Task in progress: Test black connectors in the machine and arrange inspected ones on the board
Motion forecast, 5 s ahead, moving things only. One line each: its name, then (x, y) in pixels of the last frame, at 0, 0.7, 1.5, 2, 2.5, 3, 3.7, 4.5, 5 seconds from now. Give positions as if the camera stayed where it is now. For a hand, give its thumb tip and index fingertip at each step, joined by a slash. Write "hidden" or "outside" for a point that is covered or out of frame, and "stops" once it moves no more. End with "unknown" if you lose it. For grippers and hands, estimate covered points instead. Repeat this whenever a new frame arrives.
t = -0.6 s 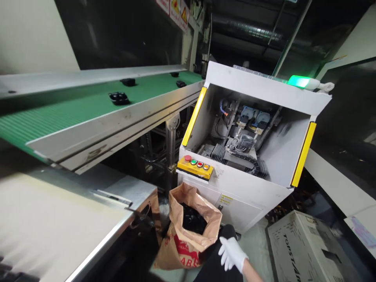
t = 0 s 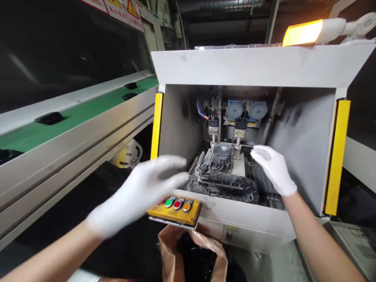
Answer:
black plastic connector: (214, 123) (214, 117) (213, 116) (210, 100) hidden hidden hidden hidden hidden
black plastic connector: (241, 125) (241, 116) (241, 117) (234, 102) outside hidden hidden hidden hidden
black plastic connector: hidden hidden hidden hidden hidden hidden hidden outside (213, 116)
black plastic connector: hidden hidden hidden hidden hidden hidden hidden (186, 184) (240, 121)
right hand: (250, 156)/(252, 150) (231, 126)/(232, 125) (231, 124)/(233, 123) (227, 110)/(229, 111) unknown

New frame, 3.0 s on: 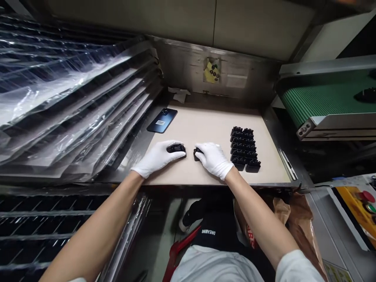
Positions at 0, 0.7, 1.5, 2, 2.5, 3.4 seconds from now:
black plastic connector: (238, 164) (239, 169) outside outside outside outside
black plastic connector: (253, 166) (252, 172) outside hidden hidden outside
left hand: (187, 153)/(186, 148) (240, 174)/(240, 164) outside outside outside outside
right hand: (194, 152)/(192, 148) (248, 174)/(250, 163) unknown

